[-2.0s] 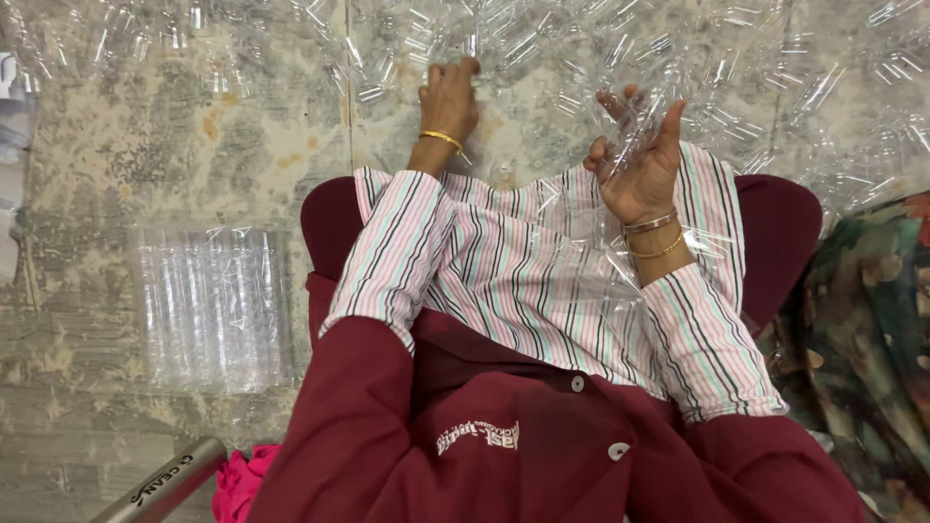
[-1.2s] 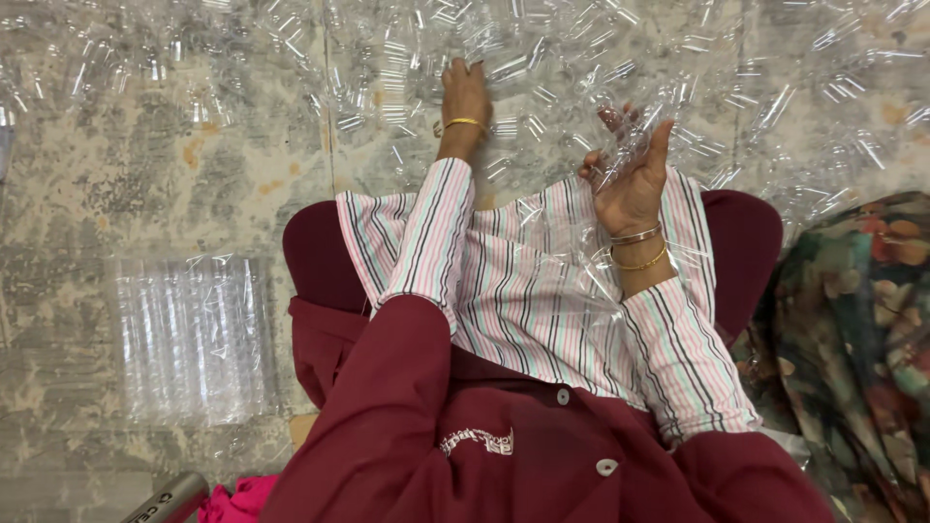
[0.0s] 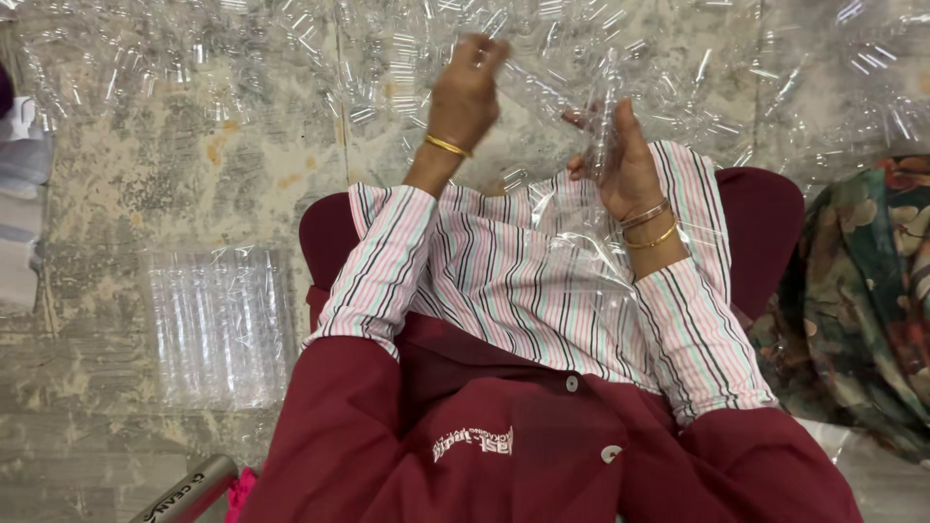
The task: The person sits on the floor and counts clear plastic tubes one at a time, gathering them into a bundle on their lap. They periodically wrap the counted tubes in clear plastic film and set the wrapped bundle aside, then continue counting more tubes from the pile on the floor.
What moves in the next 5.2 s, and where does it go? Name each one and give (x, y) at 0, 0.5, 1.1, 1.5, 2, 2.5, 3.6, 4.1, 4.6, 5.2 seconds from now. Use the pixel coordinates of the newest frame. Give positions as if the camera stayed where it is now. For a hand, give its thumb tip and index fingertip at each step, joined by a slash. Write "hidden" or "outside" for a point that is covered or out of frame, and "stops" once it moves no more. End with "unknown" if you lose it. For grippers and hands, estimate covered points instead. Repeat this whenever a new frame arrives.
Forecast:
stack of clear plastic tubes: (600, 116) (614, 124) (500, 125) (529, 175) (459, 150) (548, 200) (250, 317) (236, 307) (386, 273) (329, 185)
clear plastic bag: (596, 247) (596, 247) (596, 247) (596, 247) (610, 252) (578, 262) (527, 246) (528, 235) (642, 153) (573, 195)
left hand: (484, 75)/(499, 46) (496, 65)/(527, 56) (369, 97)/(355, 26) (476, 224)/(472, 164) (473, 224)/(451, 161) (534, 289)/(528, 204) (378, 314)/(349, 280) (359, 299)/(325, 267) (501, 291)/(473, 258) (461, 216)/(419, 188)
right hand: (636, 106)/(592, 107) (653, 109)/(595, 114) (575, 180)/(589, 125) (584, 167)/(563, 150) (599, 309)/(602, 260) (591, 278)/(601, 267) (724, 149)/(587, 166) (742, 187)/(732, 183) (597, 202)/(595, 204) (605, 186)/(621, 169)

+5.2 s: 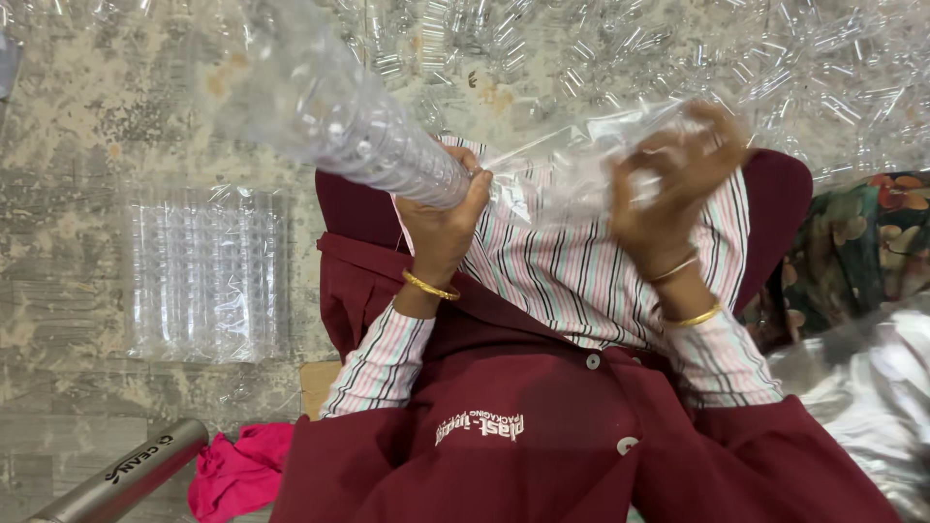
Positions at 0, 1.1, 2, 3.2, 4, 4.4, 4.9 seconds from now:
stack of clear plastic tubes: (356, 123) (508, 111) (534, 192) stops
clear plastic bag: (589, 167) (499, 125) (514, 212) (502, 220) stops
stack of clear plastic tubes: hidden hidden hidden (610, 92) (591, 78) (588, 78) (594, 95)
left hand: (481, 176)/(443, 141) (486, 215)/(469, 158) (438, 265)/(459, 247) (560, 26)/(559, 18) (536, 58)/(536, 28) (528, 74)/(512, 45) (460, 25)/outside
right hand: (622, 160)/(643, 141) (512, 237)/(428, 217) (475, 278)/(462, 219) (598, 98)/(610, 69) (606, 77)/(585, 58) (595, 84)/(582, 86) (613, 75)/(588, 73)

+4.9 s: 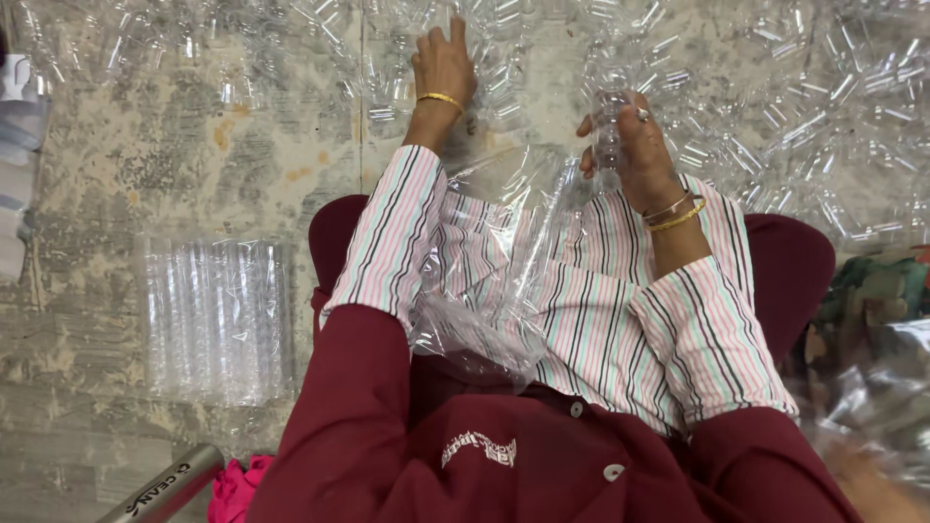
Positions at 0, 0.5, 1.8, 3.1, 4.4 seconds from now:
stack of clear plastic tubes: (609, 128) (640, 114) (609, 120) (613, 100) (607, 106)
left hand: (472, 45)/outside (526, 84)/(525, 42) (543, 108)/(536, 83) (514, 109)/(556, 60) (479, 72)/(498, 43)
right hand: (628, 110)/(604, 102) (680, 92)/(622, 87) (647, 98)/(589, 103) (649, 92)/(604, 90) (649, 97)/(583, 108)

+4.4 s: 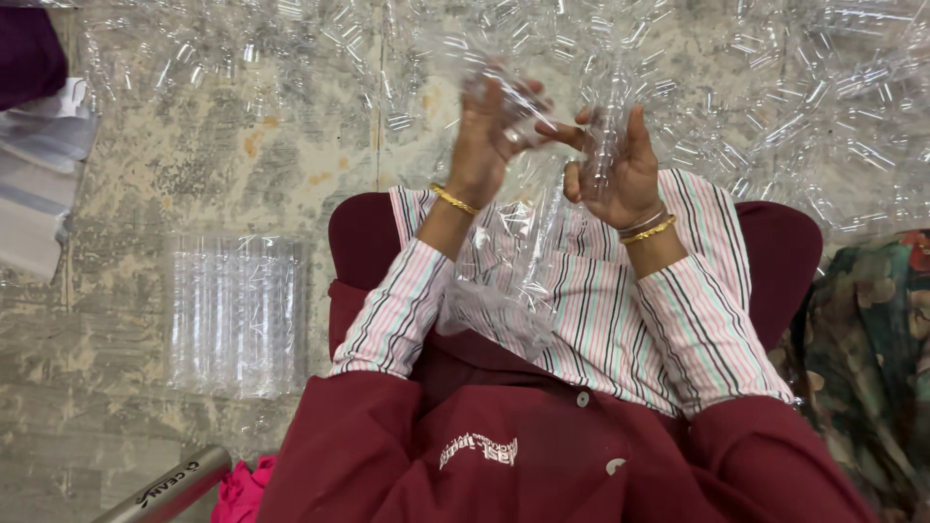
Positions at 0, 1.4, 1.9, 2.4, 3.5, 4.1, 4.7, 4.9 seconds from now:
stack of clear plastic tubes: (545, 240) hidden (494, 226) (522, 251) (539, 236) stops
clear plastic bag: (509, 261) (492, 258) (465, 235) (473, 247) (524, 252) stops
stack of clear plastic tubes: (604, 123) (440, 284) (457, 232) (507, 234) stops
stack of clear plastic tubes: hidden hidden hidden hidden hidden (639, 112) (715, 114) (741, 128)
left hand: (487, 86)/(503, 64) (399, 318)/(389, 273) (475, 271)/(461, 258) (483, 288)/(492, 275) (509, 98)/(473, 61) (503, 56)/(490, 22) (618, 88)/(615, 47) (613, 123)/(624, 98)
right hand: (641, 107)/(581, 117) (558, 228)/(510, 204) (455, 322)/(396, 272) (434, 331)/(379, 283) (624, 147)/(678, 78) (613, 125)/(640, 95) (747, 104)/(716, 91) (791, 113)/(744, 90)

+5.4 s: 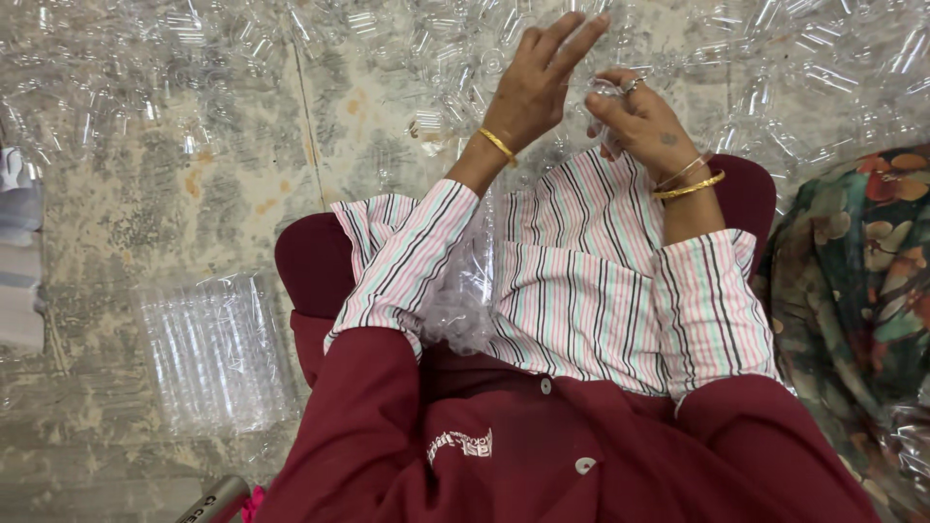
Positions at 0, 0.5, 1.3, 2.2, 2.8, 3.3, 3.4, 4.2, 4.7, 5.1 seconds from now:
stack of clear plastic tubes: (607, 105) (621, 86) (654, 70) (614, 84) (601, 70) (607, 68) (605, 70) (608, 69) (597, 74) (605, 73)
left hand: (560, 71)/(598, 23) (584, 88)/(605, 42) (616, 93)/(612, 45) (491, 49)/(507, 1) (519, 34)/(529, 7) (504, 20)/outside (548, 61)/outside (492, 24)/outside (471, 100)/(457, 67) (453, 87)/(466, 35)
right hand: (591, 99)/(594, 80) (627, 73)/(613, 56) (661, 41)/(651, 42) (605, 67)/(600, 73) (634, 44)/(582, 54) (645, 36)/(587, 44) (650, 38)/(589, 48) (645, 38)/(588, 47) (634, 40)/(577, 53) (645, 36)/(587, 38)

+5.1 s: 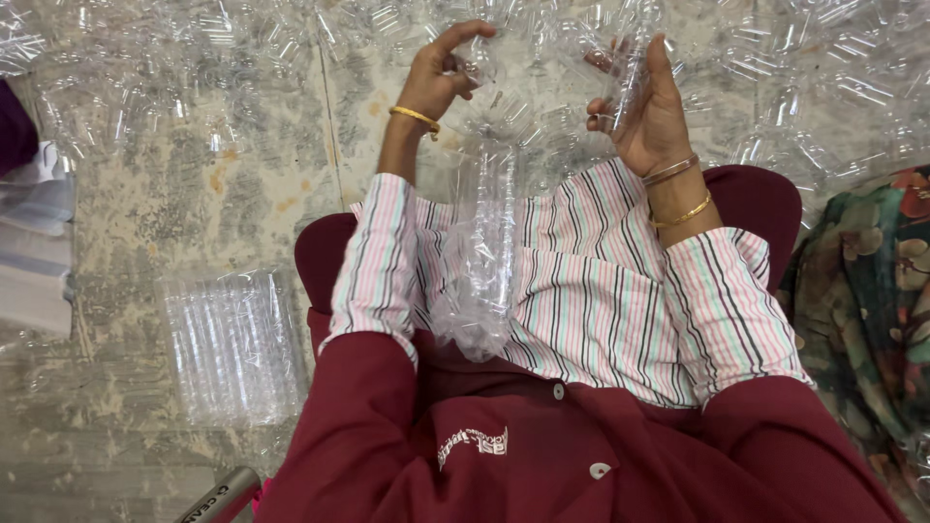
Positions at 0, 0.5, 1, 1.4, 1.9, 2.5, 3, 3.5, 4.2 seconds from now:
stack of clear plastic tubes: (504, 232) (504, 232) (504, 232) (504, 232) (504, 232) (504, 232) (523, 205) (509, 223) (490, 248)
clear plastic bag: (480, 254) (480, 254) (480, 254) (480, 254) (480, 254) (480, 254) (514, 217) (490, 206) (461, 228)
stack of clear plastic tubes: (485, 232) (485, 232) (485, 232) (485, 232) (485, 232) (485, 232) (493, 210) (480, 225) (462, 244)
stack of clear plastic tubes: (628, 80) (607, 79) (621, 74) (614, 85) (509, 66) (500, 156) (435, 260) (443, 252) (454, 220)
left hand: (473, 90)/(488, 39) (484, 111)/(530, 105) (512, 50)/outside (503, 47)/outside (411, 25)/outside (422, 200)/(417, 159) (402, 310)/(386, 263) (420, 319)/(388, 289) (435, 302)/(439, 293)
right hand: (670, 43)/(610, 44) (633, 57)/(590, 68) (667, 47)/(602, 56) (659, 58)/(594, 65) (574, 119)/(553, 123) (552, 165)/(562, 119) (538, 254)/(521, 245) (479, 298)/(407, 274) (405, 328)/(329, 305)

